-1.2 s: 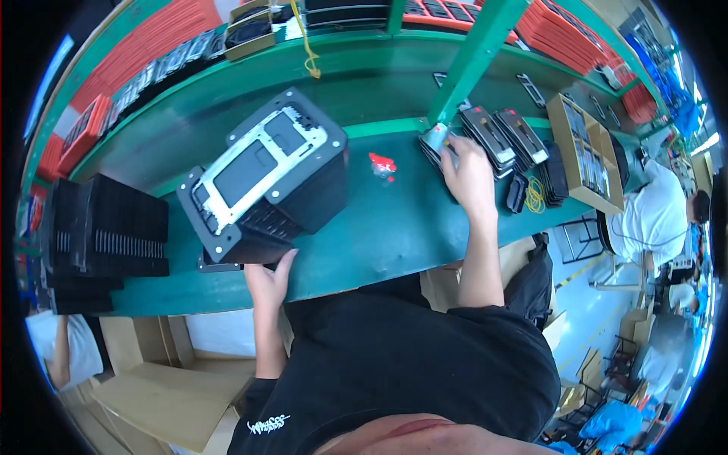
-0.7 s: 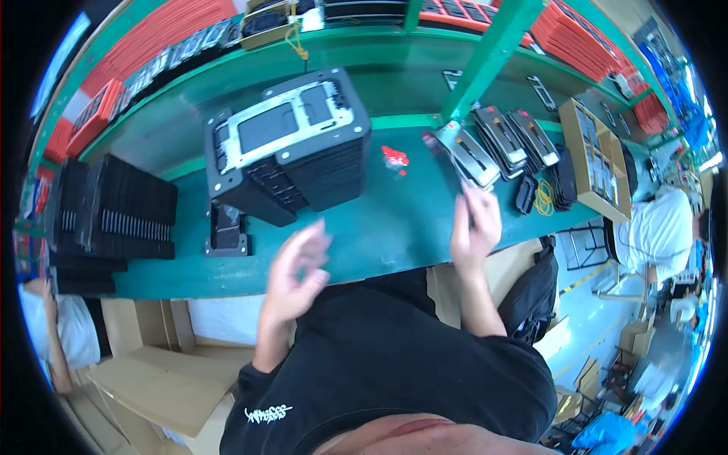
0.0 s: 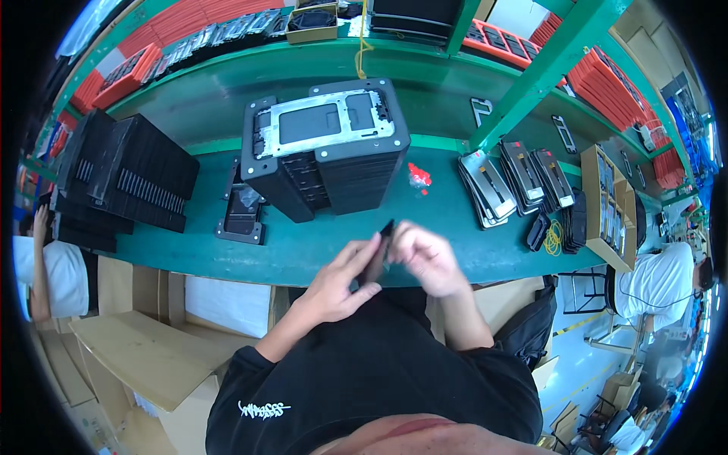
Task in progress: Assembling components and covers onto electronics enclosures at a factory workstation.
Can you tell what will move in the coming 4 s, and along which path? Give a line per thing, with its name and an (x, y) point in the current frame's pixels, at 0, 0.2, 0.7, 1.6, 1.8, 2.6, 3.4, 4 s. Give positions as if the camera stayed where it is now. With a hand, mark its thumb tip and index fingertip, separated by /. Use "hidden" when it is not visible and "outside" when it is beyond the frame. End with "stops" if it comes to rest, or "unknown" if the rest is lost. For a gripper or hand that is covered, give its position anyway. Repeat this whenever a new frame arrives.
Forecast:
phone screen with gold flex cable: (378, 255) (354, 240) (329, 180) (333, 115) (331, 117) (321, 123) (322, 135) (319, 132)
tall stack of black fixture trays: (330, 165) (330, 165) (330, 165) (330, 165) (330, 165) (331, 172) (333, 180) (332, 181)
left hand: (381, 292)/(375, 235) (334, 263)/(366, 219) (248, 248)/(332, 183) (324, 148)/(318, 57) (318, 153)/(310, 61) (257, 140)/(263, 97) (262, 176)/(259, 124) (263, 182)/(267, 126)
right hand: (404, 244)/(405, 243) (428, 176)/(432, 178) (379, 274)/(335, 255) (387, 111)/(393, 68) (383, 116)/(389, 69) (386, 114)/(384, 74) (372, 82)/(364, 67) (372, 83)/(356, 72)

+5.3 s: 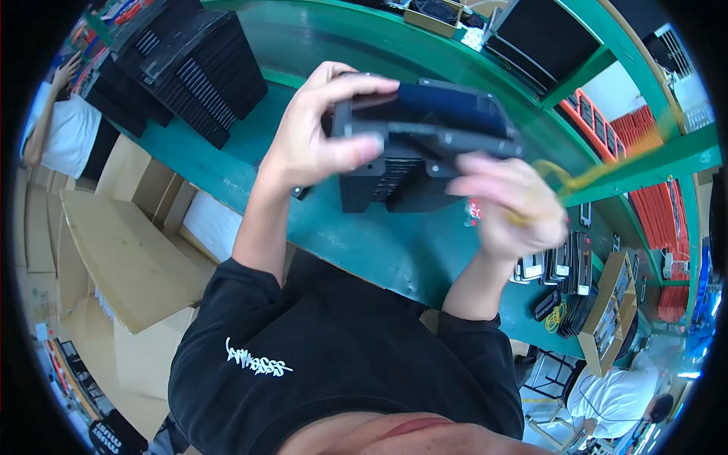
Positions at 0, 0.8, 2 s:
black fixture tray with clear film: (423, 111) (290, 148) (257, 167)
empty black fixture tray: (432, 143) (415, 134) (415, 134)
silver metal phone frame: hidden (495, 142) (417, 128)
left hand: (372, 147)/(384, 85) (301, 188)/(272, 146) (393, 211)/(363, 113)
right hand: (464, 185)/(478, 182) (501, 117)/(504, 112) (447, 130)/(462, 135)

